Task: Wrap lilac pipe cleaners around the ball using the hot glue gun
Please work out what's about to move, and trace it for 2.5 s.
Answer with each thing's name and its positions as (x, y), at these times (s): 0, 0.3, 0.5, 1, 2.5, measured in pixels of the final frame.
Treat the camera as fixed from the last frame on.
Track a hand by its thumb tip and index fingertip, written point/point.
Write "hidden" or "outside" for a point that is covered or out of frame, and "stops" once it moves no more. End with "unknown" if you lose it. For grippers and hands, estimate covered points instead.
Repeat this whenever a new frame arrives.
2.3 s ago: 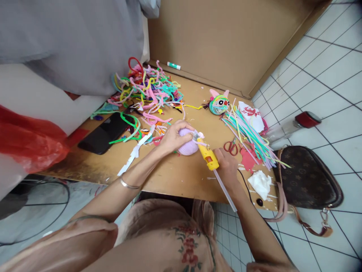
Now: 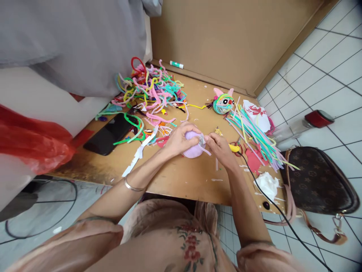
left hand: (197, 138)/(200, 135) (196, 137)/(199, 134) (193, 134)/(196, 131) (190, 134)/(194, 131) (191, 132)/(195, 132)
right hand: (204, 136)/(209, 145) (203, 137)/(206, 145) (212, 132)/(214, 140) (235, 126)/(237, 117) (197, 144)/(200, 148)

